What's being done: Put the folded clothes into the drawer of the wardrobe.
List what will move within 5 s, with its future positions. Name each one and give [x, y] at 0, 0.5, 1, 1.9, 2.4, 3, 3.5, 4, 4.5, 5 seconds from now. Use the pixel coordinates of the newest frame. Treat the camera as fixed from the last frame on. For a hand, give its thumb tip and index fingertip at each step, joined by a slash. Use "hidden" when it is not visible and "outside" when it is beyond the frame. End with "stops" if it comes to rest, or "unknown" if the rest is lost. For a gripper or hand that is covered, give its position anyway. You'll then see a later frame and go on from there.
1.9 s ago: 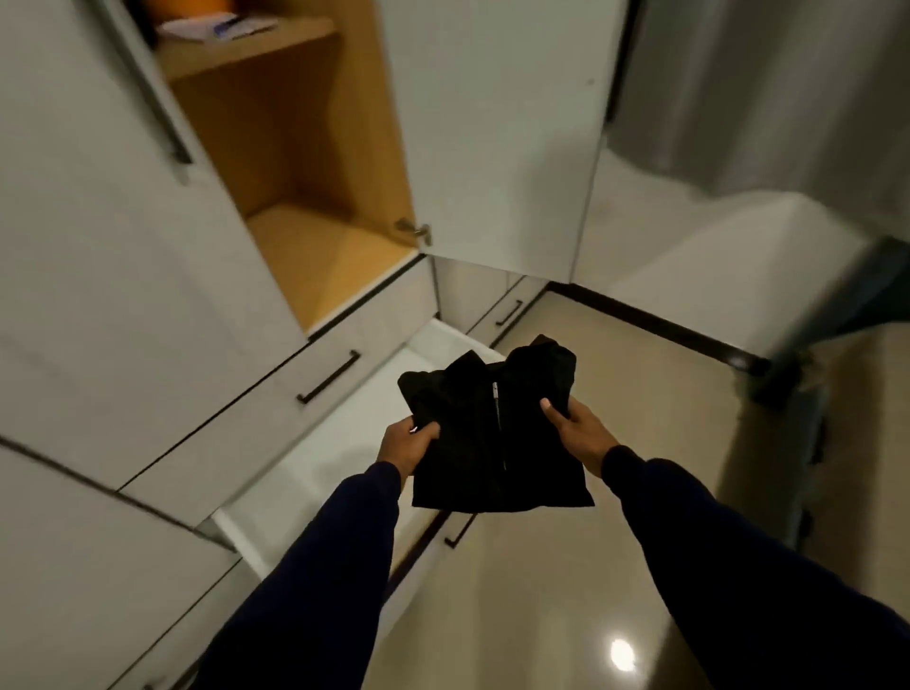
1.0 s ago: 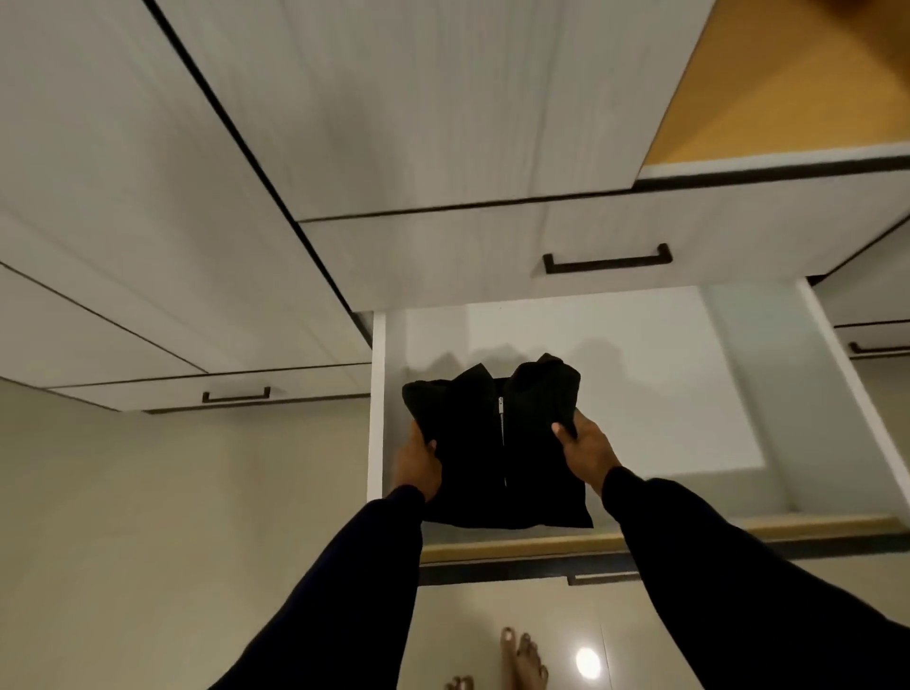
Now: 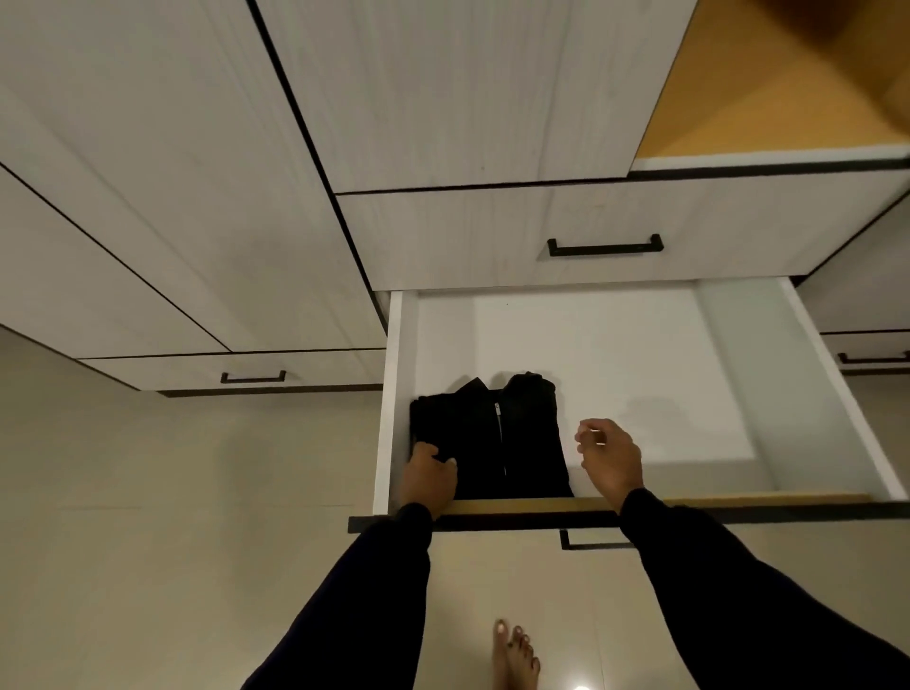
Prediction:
white wardrobe drawer with black handle: [619, 405] [626, 416] [611, 385] [583, 313] [571, 307] [571, 315] stops
white wardrobe drawer with black handle: hidden hidden hidden [552, 343] [552, 343] [552, 343] [552, 343] [560, 358] [563, 416] [570, 490]
left hand: [452, 463]/[441, 456] [456, 492]/[455, 501] [441, 426]/[433, 443] [458, 282]/[446, 298] [463, 284]/[462, 287] [510, 361]/[498, 334] [536, 390]/[541, 358] [540, 392]/[539, 380] [551, 476]/[551, 476] [560, 577]/[563, 570]
right hand: [583, 434]/[576, 432] [619, 503]/[644, 499] [620, 406]/[624, 426] [562, 308]/[591, 301] [561, 303]/[589, 289] [593, 379]/[589, 366] [561, 380]/[561, 362] [565, 402]/[560, 374] [576, 501]/[576, 468] [586, 589]/[586, 551]

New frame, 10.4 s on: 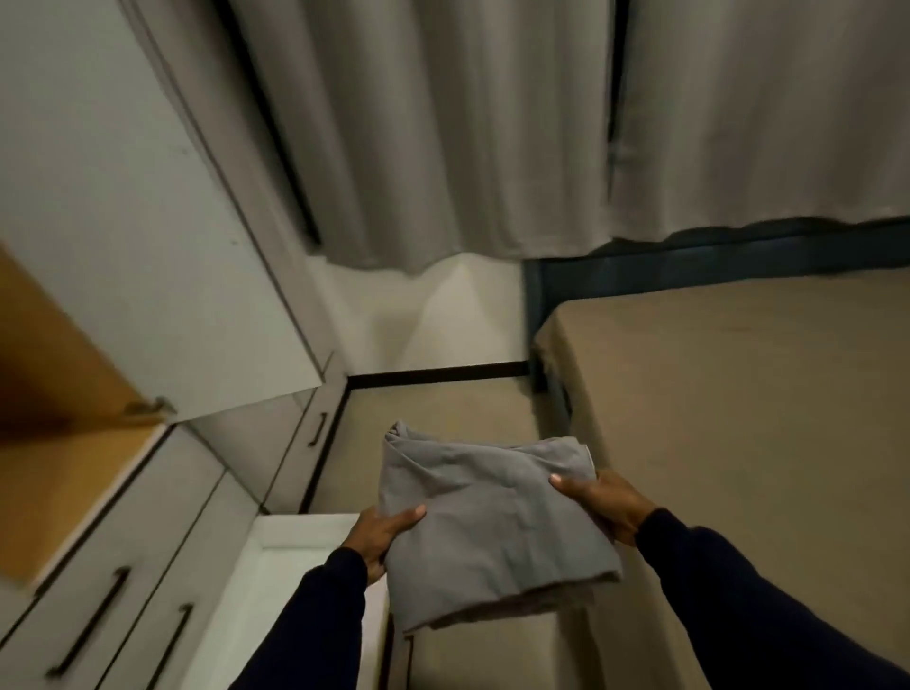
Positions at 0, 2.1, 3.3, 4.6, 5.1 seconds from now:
white wardrobe drawer with black handle: [291, 583] [291, 583] [232, 653] [172, 669] [173, 673]
folded grey trousers: [495, 526] outside outside outside hidden
left hand: [432, 514]/[423, 509] outside outside outside outside
right hand: [550, 479]/[556, 481] outside/[324, 677] [327, 634]/[345, 629] [207, 624]/[225, 627] [195, 636]/[192, 645]

